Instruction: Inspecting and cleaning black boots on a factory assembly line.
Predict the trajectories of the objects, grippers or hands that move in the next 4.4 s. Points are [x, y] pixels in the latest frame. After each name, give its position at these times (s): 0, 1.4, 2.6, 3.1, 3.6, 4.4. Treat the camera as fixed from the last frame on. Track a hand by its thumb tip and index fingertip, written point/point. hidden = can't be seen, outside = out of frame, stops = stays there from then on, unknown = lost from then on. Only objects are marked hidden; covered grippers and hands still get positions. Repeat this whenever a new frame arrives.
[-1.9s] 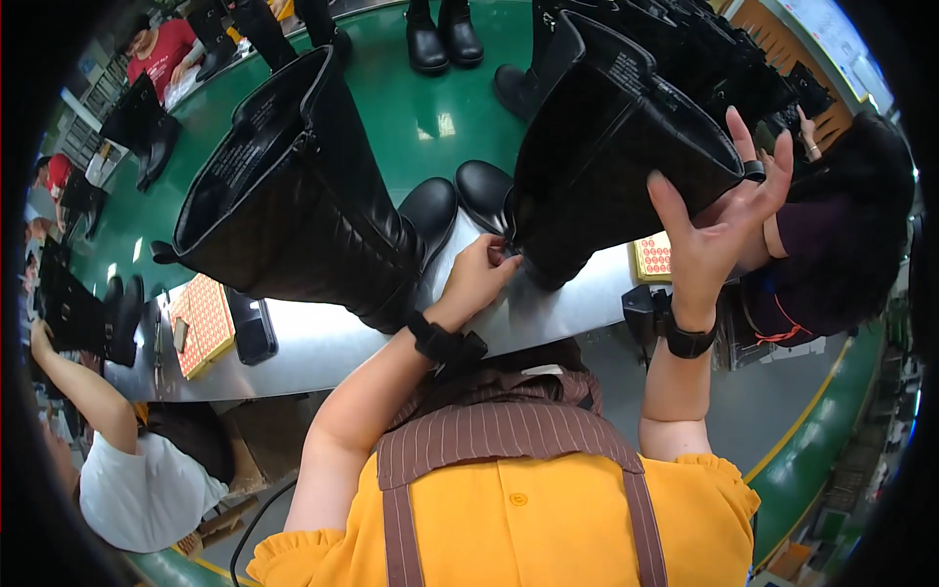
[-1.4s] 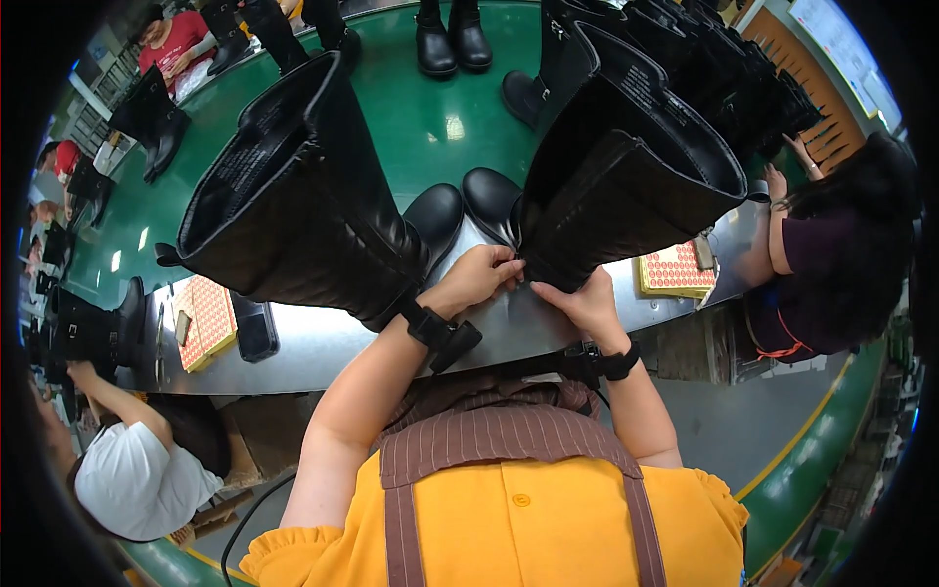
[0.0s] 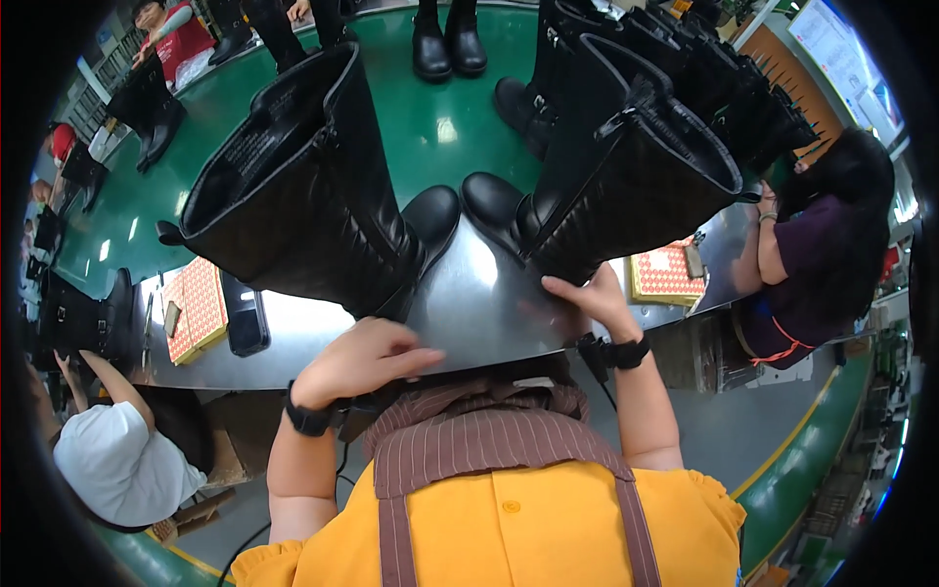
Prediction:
tall black quilted boot: [320, 205] [356, 251] [358, 295] [548, 246] [391, 146] [383, 164]
tall black quilted boot: [602, 176] [587, 244] [493, 312] [653, 203] [502, 144] [508, 158]
left hand: [438, 356]/[422, 360] [414, 299]/[435, 266] [438, 330]/[440, 279] [408, 254]/[449, 243] [345, 258]/[386, 235] [336, 263]/[372, 239]
right hand: [546, 285]/[559, 248] [564, 297]/[527, 283] [530, 230]/[481, 228] [572, 256]/[519, 248] [558, 246]/[518, 236] [563, 239]/[527, 234]

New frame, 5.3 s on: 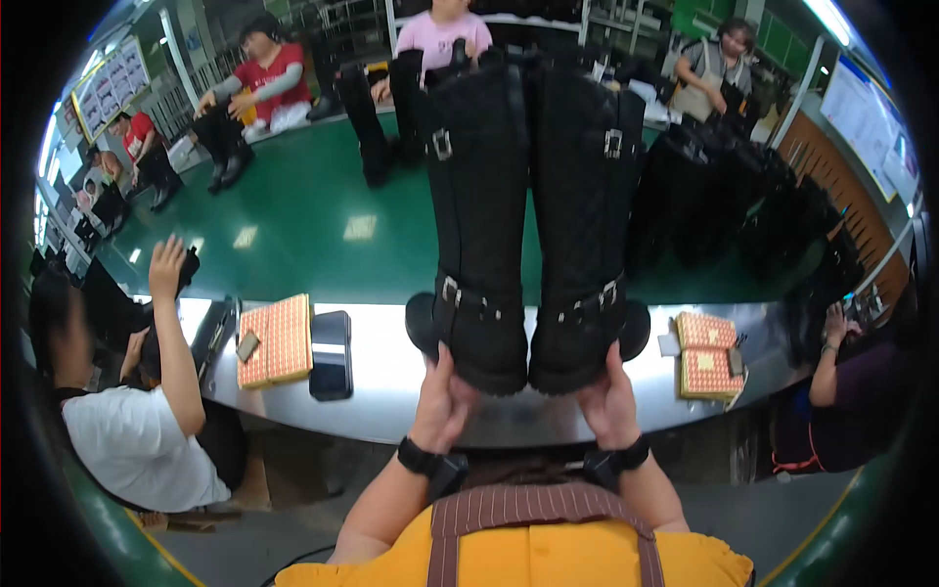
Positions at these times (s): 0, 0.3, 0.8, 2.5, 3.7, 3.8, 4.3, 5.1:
tall black quilted boot: [477, 235] [476, 236] [503, 257] [626, 13] [600, 97] stops
tall black quilted boot: [584, 235] [592, 236] [599, 270] [579, 21] [533, 112] stops
pair of black buckled boots: [604, 189] [604, 189] [604, 189] [604, 189] [604, 189] [604, 189] [604, 189] [498, 166]
left hand: [439, 345]/[459, 326] [443, 346]/[447, 322] [442, 347]/[489, 334] [447, 317]/[468, 315] [456, 329]/[471, 326] [455, 327]/[470, 321] [517, 315]/[520, 306] [500, 169]/[479, 181]
right hand: [617, 342]/[585, 332] [615, 347]/[590, 334] [563, 386]/[574, 342] outside [614, 42]/[620, 34] [659, 74]/[664, 66] [636, 396]/[644, 402] [633, 392]/[640, 406]

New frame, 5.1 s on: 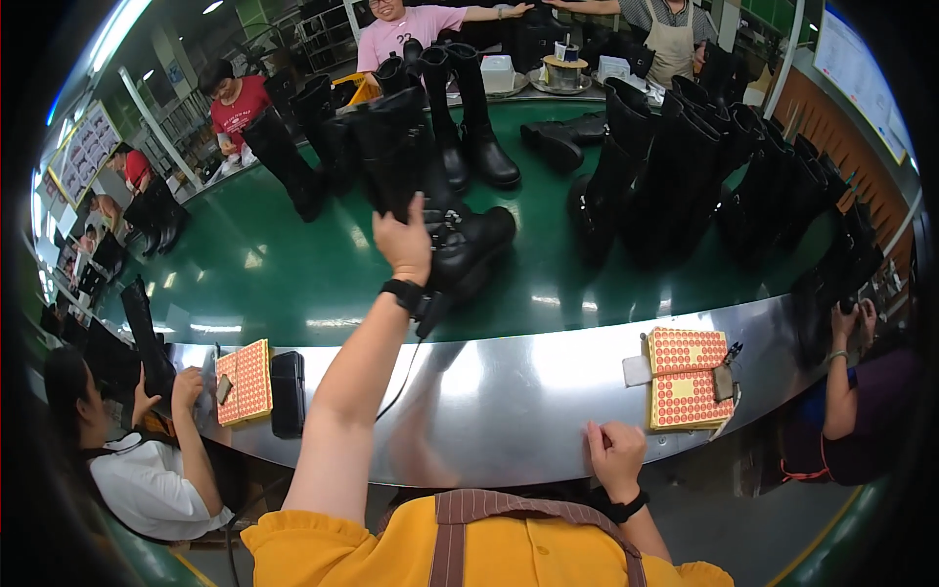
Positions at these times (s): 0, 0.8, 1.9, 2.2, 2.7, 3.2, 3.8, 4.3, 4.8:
tall black quilted boot: [565, 139] [565, 139] [565, 139] [557, 134] [552, 119] [509, 114] [510, 111] [497, 113] [478, 124]
pair of black buckled boots: [418, 191] [285, 212] [270, 228] stops
left hand: [421, 194]/[406, 208] [312, 251]/[289, 254] [381, 330]/[392, 325] [383, 339]/[393, 335] [383, 344]/[393, 337] [384, 343]/[394, 338] [387, 342]/[396, 338] [386, 340]/[397, 335] [399, 331]/[408, 326]
right hand: [592, 426]/[601, 441] [600, 419]/[608, 436] [517, 210]/[531, 187] [553, 172]/[577, 149] [553, 164]/[553, 153] [514, 189]/[517, 169] [518, 184]/[512, 165] [515, 190]/[507, 174] [533, 373]/[531, 353]

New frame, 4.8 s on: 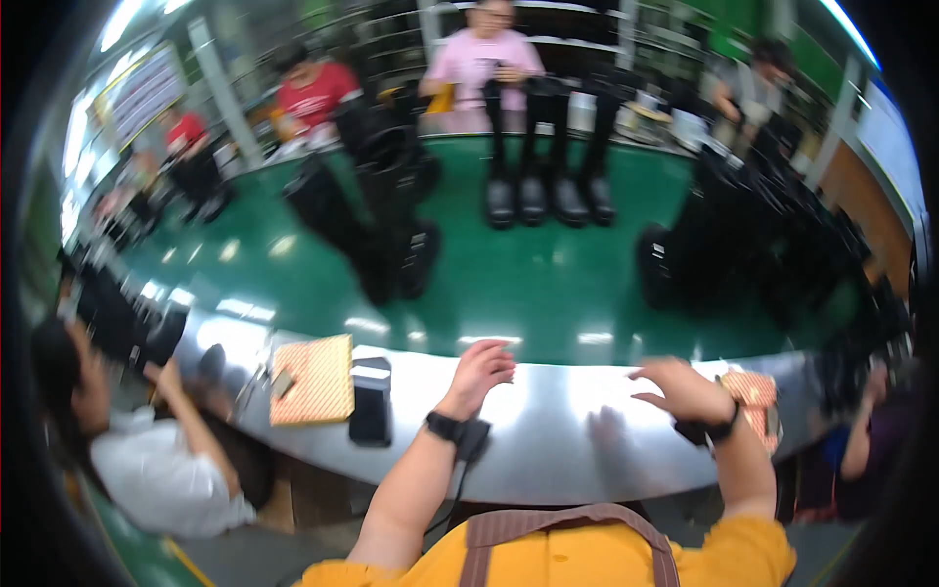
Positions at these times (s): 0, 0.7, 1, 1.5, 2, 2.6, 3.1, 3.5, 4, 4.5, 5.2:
tall black quilted boot: [599, 150] [599, 150] [599, 150] [599, 150] [599, 150] [599, 150] [599, 150] [599, 150] [599, 150] [573, 149] [584, 148]
left hand: [497, 349]/[504, 344] [527, 523]/[525, 526] [446, 507]/[438, 508] [448, 511]/[446, 511] [451, 513]/[449, 503] [466, 489]/[461, 489] [447, 510]/[448, 504] [515, 523]/[503, 519] [600, 282]/[590, 261] [581, 227]/[573, 219] [595, 259]/[585, 253]
right hand: [635, 399]/[631, 381] [615, 507]/[610, 501] [599, 505]/[599, 498] [623, 535]/[625, 532] [617, 519]/[621, 515] [619, 493]/[622, 490] [639, 515]/[640, 509] [654, 516]/[648, 505] [656, 464]/[664, 471] [653, 478]/[667, 487] [658, 475]/[668, 484]

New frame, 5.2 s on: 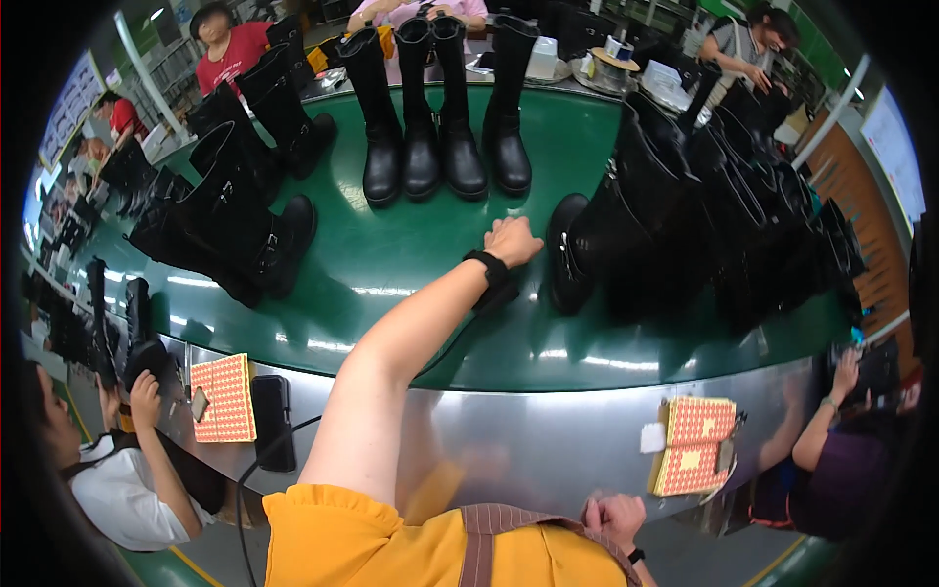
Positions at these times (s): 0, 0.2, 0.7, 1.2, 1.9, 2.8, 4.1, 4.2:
tall black quilted boot: [613, 213] [613, 213] [579, 196] [463, 424] [455, 407] [458, 582] [454, 533] [454, 535]
tall black quilted boot: [675, 235] [675, 235] [675, 235] [675, 235] [720, 302] [672, 576] stops
left hand: [534, 244]/[523, 233] [533, 288]/[528, 280] [582, 231]/[601, 204] [451, 478]/[489, 470] [462, 475]/[487, 474] outside [394, 534]/[367, 384] [392, 534]/[365, 385]
right hand: [591, 503]/[602, 516] [593, 498]/[602, 512] [595, 494]/[601, 506] [643, 411]/[666, 387] [802, 296]/[822, 302] outside [488, 575]/outside [487, 578]/outside

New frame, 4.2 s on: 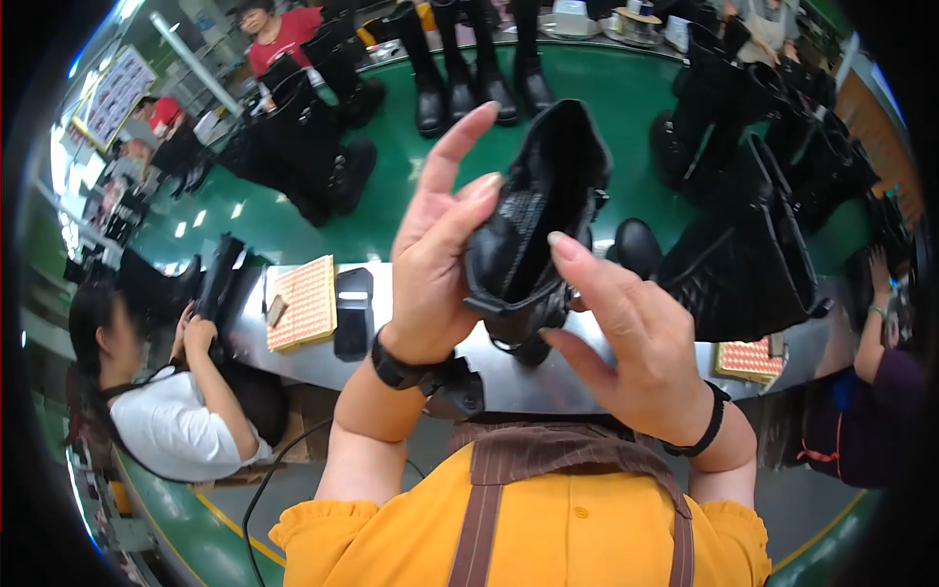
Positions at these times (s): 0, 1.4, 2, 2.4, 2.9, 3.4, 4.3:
tall black quilted boot: [538, 227] [499, 234] [487, 253] [525, 254] [482, 240] [676, 290] [703, 322]
tall black quilted boot: [729, 261] [721, 273] [727, 304] [713, 302] [744, 280] [750, 231] [645, 221]
left hand: [495, 190]/[479, 116] [410, 248]/[410, 202] [559, 322]/[557, 292] [571, 301]/[586, 277] [584, 302]/[581, 274] [578, 329]/[577, 281] [575, 281]/[597, 260]
right hand: [565, 340]/[564, 259] [763, 301]/[760, 262] [669, 337]/[668, 315] [693, 339]/[661, 309] [635, 325]/[639, 287] [656, 269]/[627, 260] [626, 345]/[627, 314]

